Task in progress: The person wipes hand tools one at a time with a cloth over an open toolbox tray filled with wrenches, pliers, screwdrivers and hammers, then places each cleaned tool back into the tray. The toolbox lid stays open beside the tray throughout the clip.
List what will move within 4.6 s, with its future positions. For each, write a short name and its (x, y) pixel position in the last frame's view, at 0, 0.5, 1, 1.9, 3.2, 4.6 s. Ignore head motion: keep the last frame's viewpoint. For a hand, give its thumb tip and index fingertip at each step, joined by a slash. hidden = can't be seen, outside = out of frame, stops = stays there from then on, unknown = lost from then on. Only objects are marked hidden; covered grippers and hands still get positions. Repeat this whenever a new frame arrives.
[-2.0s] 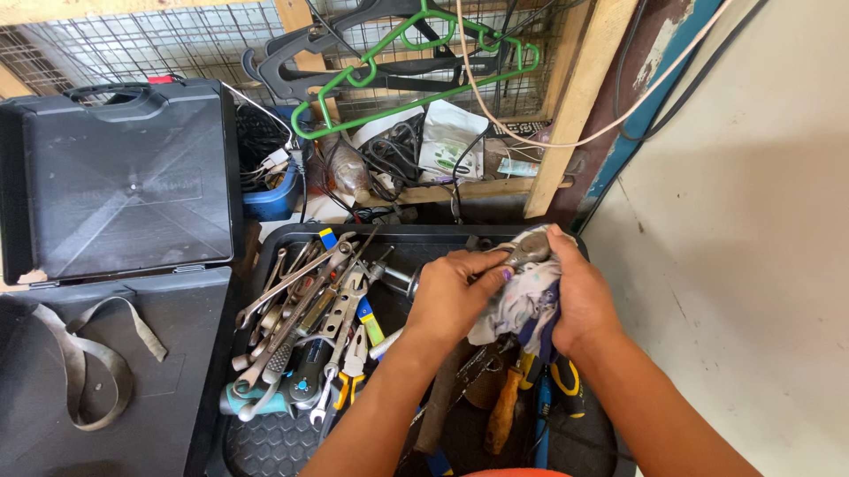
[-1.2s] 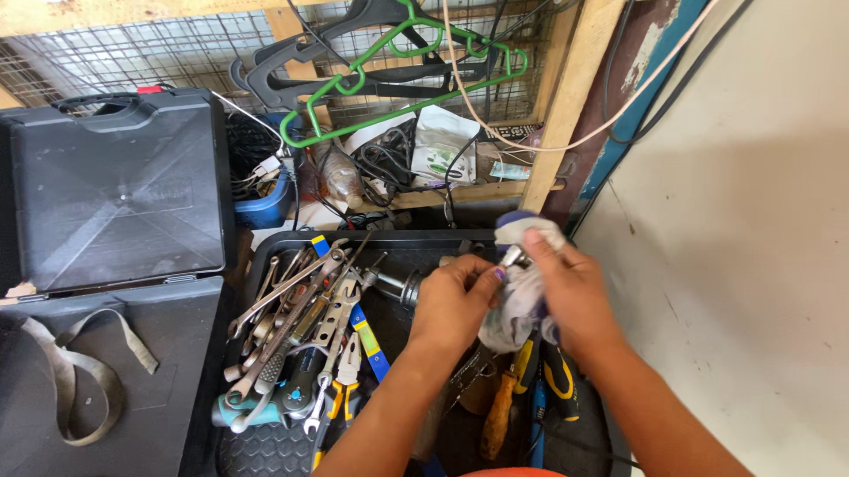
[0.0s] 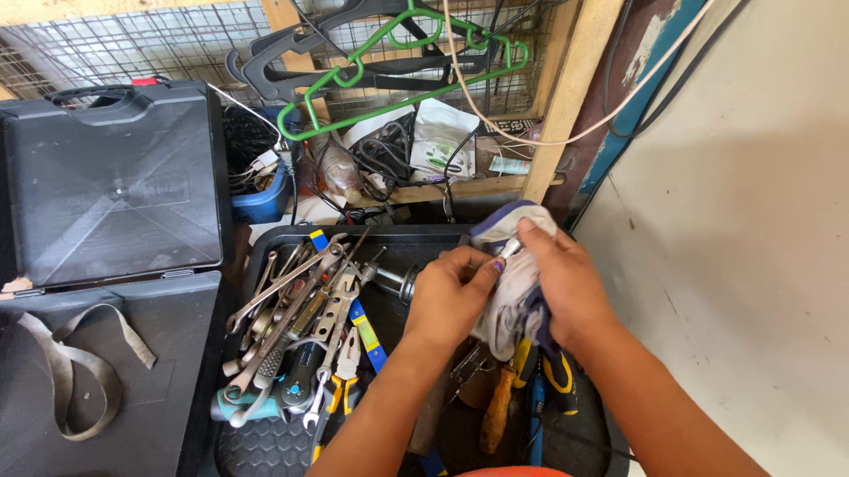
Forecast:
silver ratchet wrench: (504, 254) (456, 284) (442, 223) (420, 237) (434, 247) (437, 247)
white cloth with purple trim: (515, 281) (526, 267) (479, 300) (478, 323) (482, 335) (477, 334)
left hand: (497, 263)/(494, 269) (471, 214)/(480, 225) (387, 138)/(420, 163) (339, 162)/(378, 173) (349, 172)/(397, 148) (358, 173)/(410, 143)
right hand: (527, 226)/(510, 228) (580, 211)/(547, 212) (481, 285)/(471, 276) (476, 312)/(460, 268) (476, 307)/(468, 267) (475, 299)/(464, 281)

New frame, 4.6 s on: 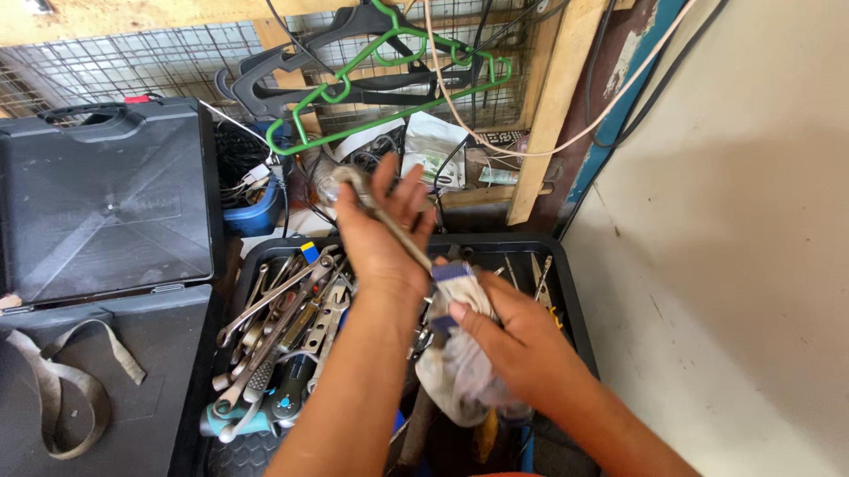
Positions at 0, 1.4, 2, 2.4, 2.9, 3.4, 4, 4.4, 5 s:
silver ratchet wrench: (422, 260) (444, 274) (430, 295) (460, 320) (486, 345) (459, 307) (462, 328) (476, 332) (477, 327)
white cloth with purple trim: (462, 344) (462, 354) (479, 370) (511, 291) (481, 217) (507, 298) (515, 300) (483, 262) (494, 268)
left hand: (344, 188)/(395, 158) (352, 187)/(410, 203) (358, 170)/(411, 205) (426, 196)/(467, 219) (459, 215)/(485, 223) (424, 207)/(446, 222) (435, 208)/(460, 222) (439, 213)/(465, 218) (449, 212)/(478, 218)
right hand: (459, 310)/(449, 292) (469, 294)/(478, 291) (512, 289)/(508, 301) (517, 242)/(497, 250) (480, 225)/(463, 213) (522, 239)/(508, 252) (511, 241)/(501, 242) (487, 284)/(474, 258) (498, 279)/(484, 234)

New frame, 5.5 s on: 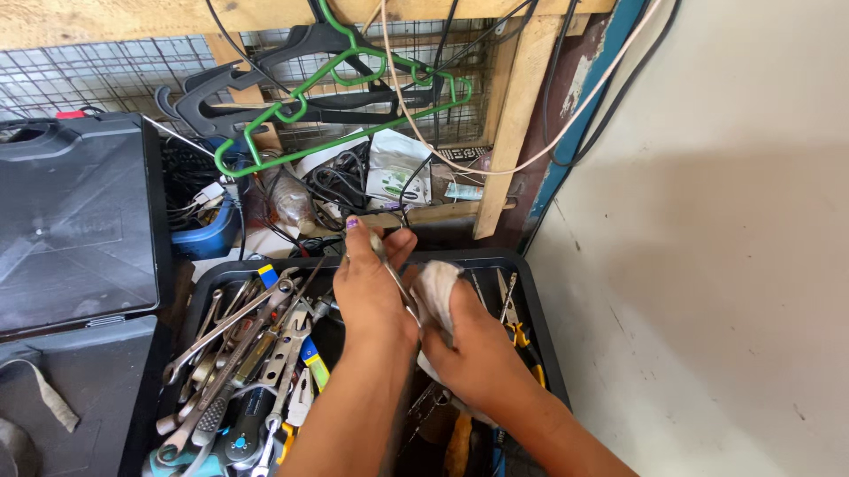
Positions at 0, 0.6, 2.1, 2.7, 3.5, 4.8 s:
silver ratchet wrench: (409, 302) (446, 303) (441, 317) (412, 285) (438, 272) (472, 367)
white cloth with purple trim: (439, 298) (471, 399) (479, 290) (454, 347) (467, 325) (498, 278)
left hand: (350, 224)/(379, 236) (415, 228)/(443, 235) (448, 259)/(464, 248) (392, 223)/(403, 222) (426, 237)/(444, 240) (467, 293)/(499, 337)
right hand: (428, 335)/(433, 282) (443, 324)/(436, 329) (504, 265)/(466, 270) (456, 356)/(442, 313) (465, 321)/(450, 294) (495, 270)/(496, 248)

